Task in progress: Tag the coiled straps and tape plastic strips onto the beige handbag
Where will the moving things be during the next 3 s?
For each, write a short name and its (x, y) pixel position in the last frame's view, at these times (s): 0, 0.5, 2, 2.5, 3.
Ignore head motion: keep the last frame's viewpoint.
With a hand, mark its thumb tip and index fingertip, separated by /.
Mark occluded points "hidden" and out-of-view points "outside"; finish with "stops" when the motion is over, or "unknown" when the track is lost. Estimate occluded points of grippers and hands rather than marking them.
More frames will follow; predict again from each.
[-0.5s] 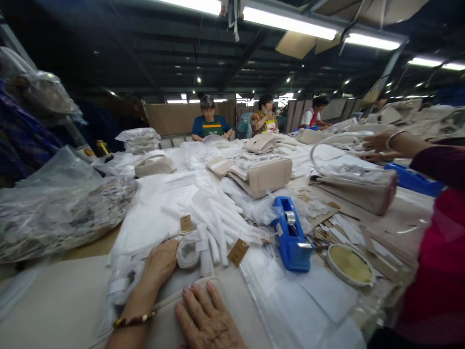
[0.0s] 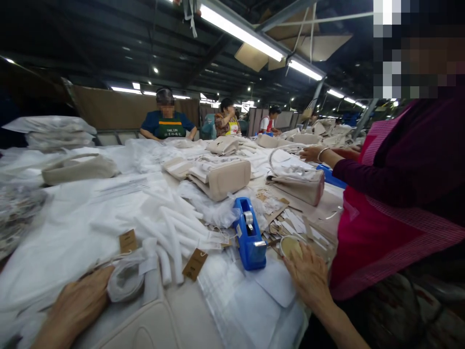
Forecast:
brown paper hang tag: (128, 241) (128, 241) (128, 241) (128, 241) (122, 252)
right hand: (294, 258)/(292, 251) (219, 278)/(225, 276) unknown

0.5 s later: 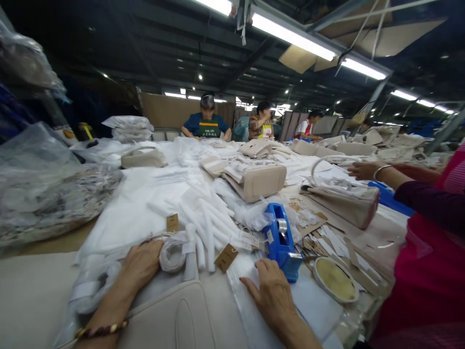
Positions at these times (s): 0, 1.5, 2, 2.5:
left hand: (160, 248)/(165, 254) (168, 248)/(166, 252) (172, 246)/(171, 249) (163, 245)/(170, 250)

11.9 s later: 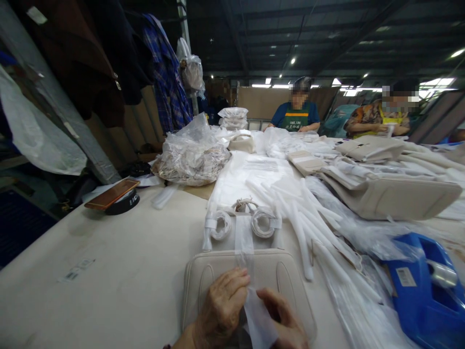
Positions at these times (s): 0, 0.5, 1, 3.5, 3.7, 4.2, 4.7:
translucent plastic strip: (251, 296) (246, 296) (247, 296) (241, 305) (244, 292) (246, 282) (250, 288)
left hand: (241, 290)/(252, 291) (245, 296)/(253, 284) (246, 289)/(254, 278) (254, 296)/(248, 262) (248, 291)/(250, 264) (239, 292)/(247, 273) (242, 287)/(250, 271)

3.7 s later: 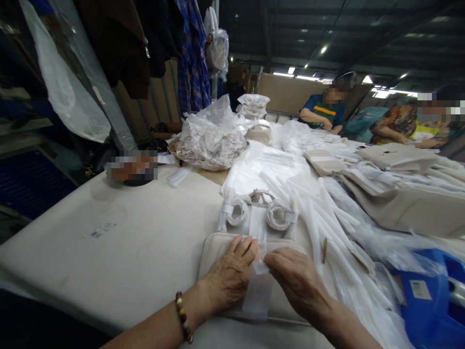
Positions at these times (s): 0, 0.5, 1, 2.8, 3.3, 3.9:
translucent plastic strip: (259, 276) (258, 268) (262, 275) (261, 264) (260, 268) (263, 266)
left hand: (258, 276)/(262, 252) (251, 275)/(259, 259) (255, 271)/(263, 258) (251, 269)/(270, 263) (257, 274)/(263, 259) (257, 273)/(261, 261)
right hand: (269, 263)/(265, 275) (255, 242)/(262, 254) (257, 245)/(261, 253) outside (282, 263)/(286, 277) (259, 237)/(262, 238)

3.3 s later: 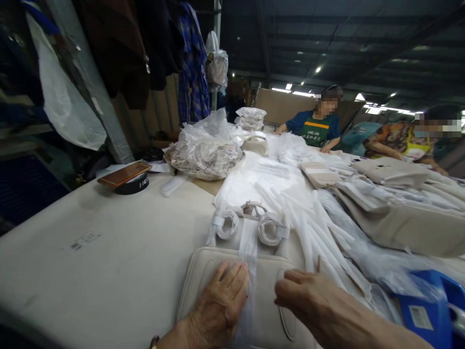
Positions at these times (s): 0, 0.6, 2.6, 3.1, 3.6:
translucent plastic strip: (248, 289) (251, 286) (249, 275) stops
right hand: (270, 285)/(275, 301) (250, 253)/(253, 255) outside outside (284, 292)/(290, 310)

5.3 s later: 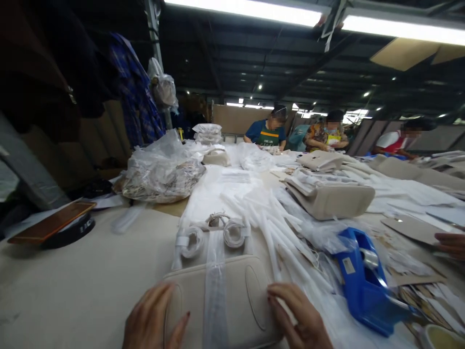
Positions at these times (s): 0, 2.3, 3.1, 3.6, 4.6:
beige handbag with coiled straps: (216, 281) hidden (219, 282) (227, 276) (244, 284)
white foam tube: hidden hidden (303, 233) (300, 289) (304, 323)
right hand: (266, 303)/(258, 296) (267, 256)/(264, 254) (301, 242)/(295, 239) (320, 307)/(307, 306) (335, 344)/(325, 341)

